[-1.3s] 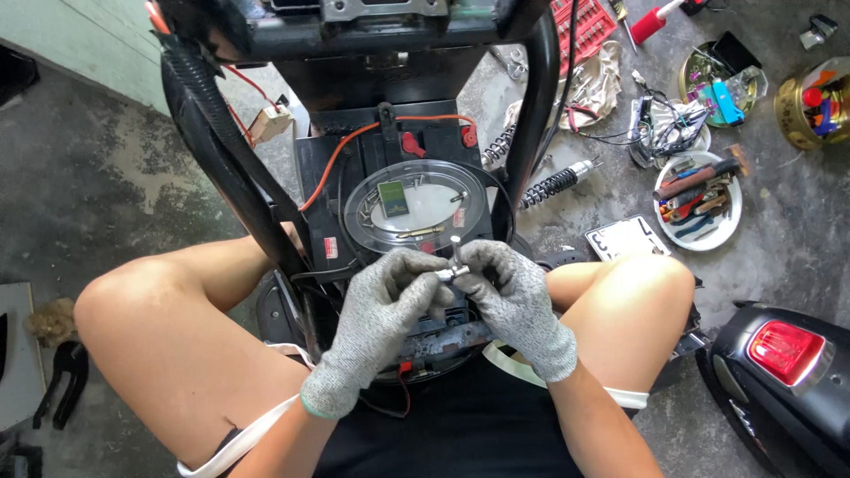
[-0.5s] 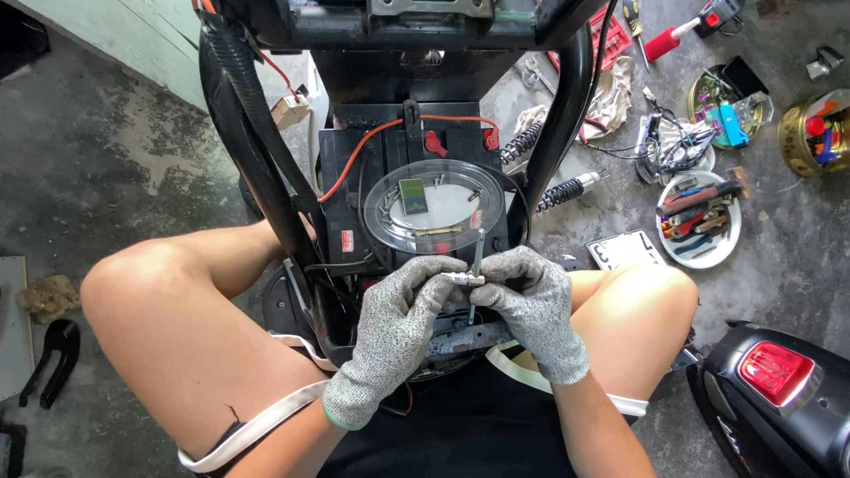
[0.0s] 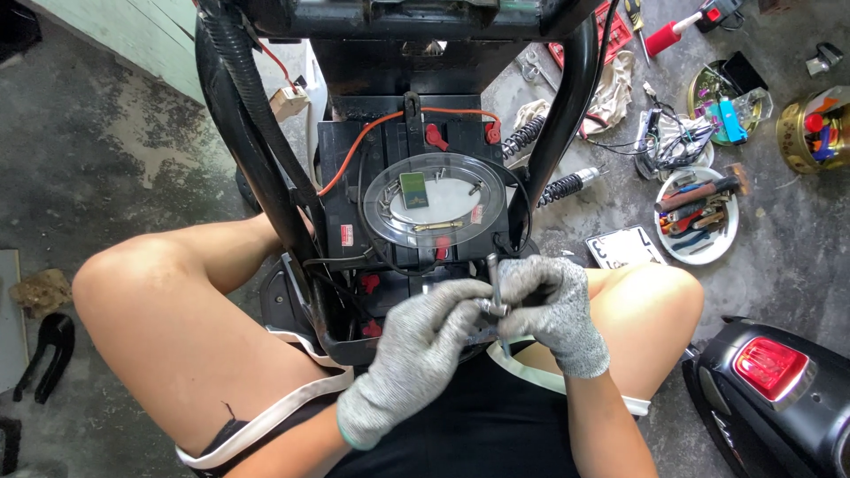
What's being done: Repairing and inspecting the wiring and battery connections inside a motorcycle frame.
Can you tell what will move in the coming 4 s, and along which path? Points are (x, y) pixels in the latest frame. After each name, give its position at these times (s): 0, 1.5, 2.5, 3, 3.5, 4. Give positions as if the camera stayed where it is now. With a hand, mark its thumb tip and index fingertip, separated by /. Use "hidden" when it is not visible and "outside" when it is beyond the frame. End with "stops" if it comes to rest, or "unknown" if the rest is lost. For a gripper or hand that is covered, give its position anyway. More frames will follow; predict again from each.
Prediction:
small metal T-handle socket wrench: (494, 305) (362, 186) (368, 456) hidden hidden hidden
clear oval plastic tray with screws: (434, 200) (427, 200) (447, 443) (434, 372) (418, 319) (428, 296)
left hand: (478, 307)/(488, 292) (368, 182)/(350, 179) (387, 426)/(375, 416) (381, 359)/(372, 349) (372, 318)/(368, 306) (375, 311)/(369, 291)
right hand: (494, 335)/(510, 303) (491, 191)/(492, 191) (513, 426)/(507, 418) (485, 355)/(489, 349) (469, 325)/(478, 318) (482, 324)/(490, 311)

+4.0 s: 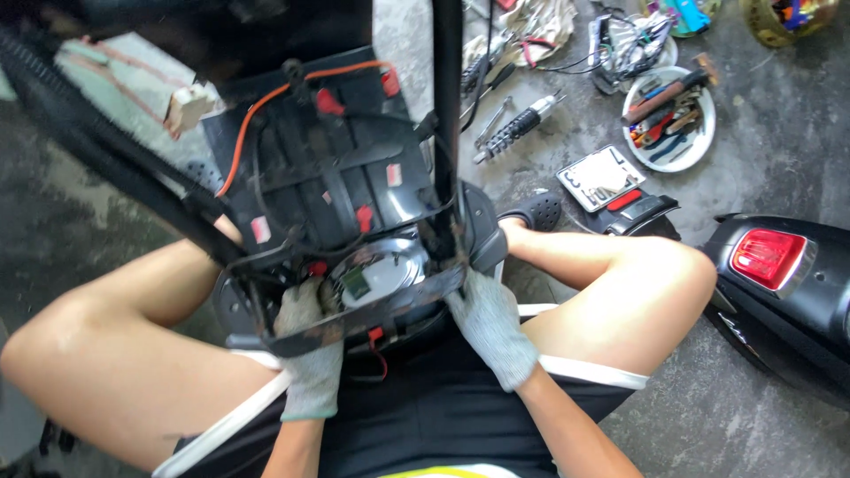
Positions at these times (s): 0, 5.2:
clear oval plastic tray with screws: (380, 275) (368, 236)
left hand: (332, 301)/(320, 282) (211, 196)/(256, 182)
right hand: (446, 289)/(453, 274) (763, 248)/(754, 222)

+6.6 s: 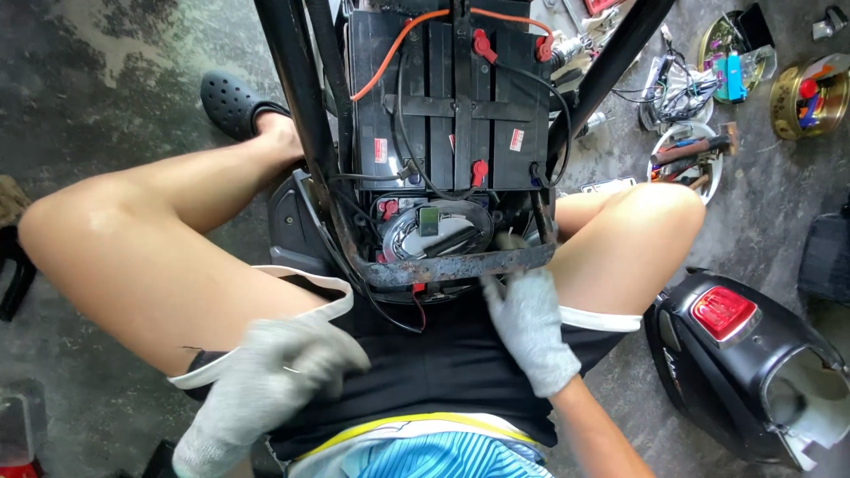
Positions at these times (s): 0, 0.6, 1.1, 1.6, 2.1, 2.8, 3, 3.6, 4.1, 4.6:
small metal T-handle socket wrench: hidden hidden hidden (372, 383) (441, 456) (431, 255) (427, 185) (419, 127) (406, 109) (396, 110)
clear oval plastic tray with screws: (437, 232) (432, 233) (428, 257) (434, 344) (502, 406) (522, 404) (539, 396) (535, 382) stops
black-handled screwdriver: (450, 243) (445, 245) (444, 293) (443, 353) (511, 412) (536, 407) (552, 399) (550, 383) stops
left hand: (328, 327)/(346, 336) (385, 259)/(368, 261) (383, 277)/(366, 277) (381, 368)/(363, 377) (445, 431)/(425, 439) (406, 265)/(417, 239) (429, 162)/(432, 141) (408, 136)/(394, 96) (393, 139)/(378, 91) (408, 128)/(409, 102)
right hand: (481, 275)/(495, 256) (482, 226)/(488, 210) (483, 247)/(487, 230) (499, 320)/(486, 314) (557, 377)/(538, 363) (587, 357)/(563, 352) (607, 350)/(580, 344) (604, 338)/(580, 333) stops

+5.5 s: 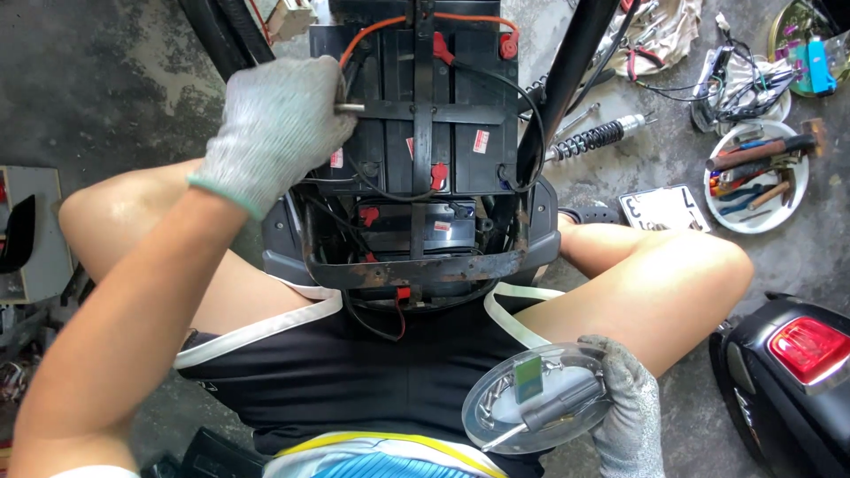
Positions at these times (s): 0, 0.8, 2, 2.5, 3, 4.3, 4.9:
small metal T-handle socket wrench: (348, 108) (355, 119) (324, 95) (309, 116) hidden (430, 174) (424, 134)
clear oval plastic tray with screws: (537, 398) (527, 398) (528, 408) (526, 407) (523, 394) (517, 389) (521, 401)
black cross-shaped metal battery bracket: (422, 113) (422, 113) (418, 110) (392, 125) (375, 102) (428, 95) (442, 81)
black-handled screwdriver: (549, 408) (539, 410) (544, 423) (540, 426) (537, 413) (532, 407) (537, 418)
left hand: (345, 120)/(325, 110) (323, 99)/(326, 85) (349, 121)/(320, 106) (333, 153)/(303, 147) (314, 96)/(306, 123) (431, 177)/(395, 171) (439, 150)/(392, 154)
right hand: (613, 353)/(586, 346) (607, 360)/(582, 351) (607, 364)/(584, 354) (604, 367)/(581, 357) (597, 345)/(572, 337) stops

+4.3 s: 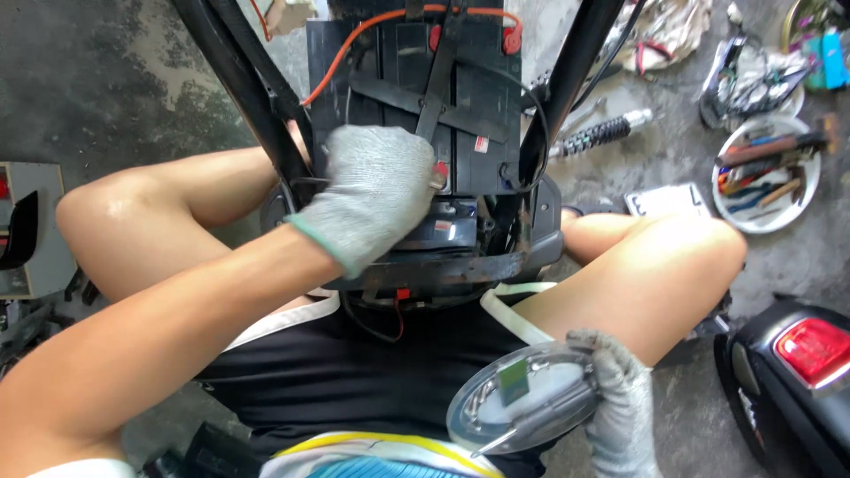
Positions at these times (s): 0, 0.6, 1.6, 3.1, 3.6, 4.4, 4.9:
small metal T-handle socket wrench: (434, 185) (428, 146) (457, 143) hidden hidden (659, 149) (783, 203)
clear oval plastic tray with screws: (523, 398) (527, 411) (517, 406) (514, 425) (546, 382) (604, 302) (571, 339)
black cross-shaped metal battery bracket: (432, 108) (439, 93) (495, 56) (751, 141) (635, 191) (651, 188) (651, 188)
black-handled screwdriver: (538, 417) (543, 428) (533, 424) hidden hidden (602, 326) (580, 357)
left hand: (435, 187)/(400, 182) (443, 162)/(397, 166) (465, 145)/(416, 143) (699, 151)/(703, 137) (614, 203)/(605, 199) (638, 171)/(631, 167) (642, 182)/(648, 188)
right hand: (599, 352)/(573, 343) (601, 357)/(578, 347) (587, 356)/(567, 345) (597, 429)/(571, 411) unknown

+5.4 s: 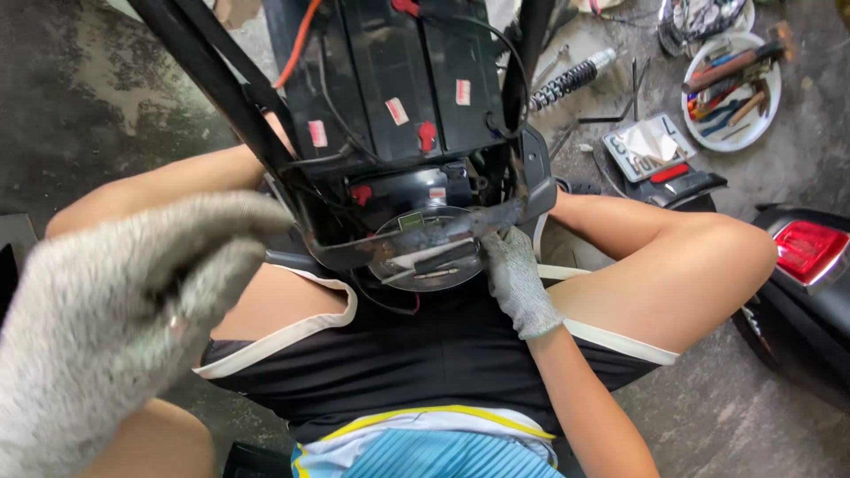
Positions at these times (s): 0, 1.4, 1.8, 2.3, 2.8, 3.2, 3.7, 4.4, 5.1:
small metal T-handle socket wrench: hidden (252, 268) (242, 272) (228, 291) (227, 285) (249, 255) (278, 216) (264, 207) hidden
clear oval plastic tray with screws: (429, 248) (434, 215) (406, 214) stops
black-handled screwdriver: (438, 259) (440, 226) (416, 220) stops
left hand: (264, 256)/(273, 220) (262, 277)/(279, 261) (266, 269)/(284, 263) (252, 286)/(271, 281) (242, 287)/(251, 258) (254, 237)/(269, 223) (300, 207)/(310, 194) (291, 209)/(305, 202) (306, 32)/(302, 23)
right hand: (486, 230)/(477, 228) (471, 214)/(488, 185) (445, 210)/(451, 180) (445, 167)/(455, 140) (438, 145)/(441, 110) (388, 136)/(386, 103) (384, 164)/(363, 135) (388, 164)/(385, 144) (377, 150)/(377, 130)

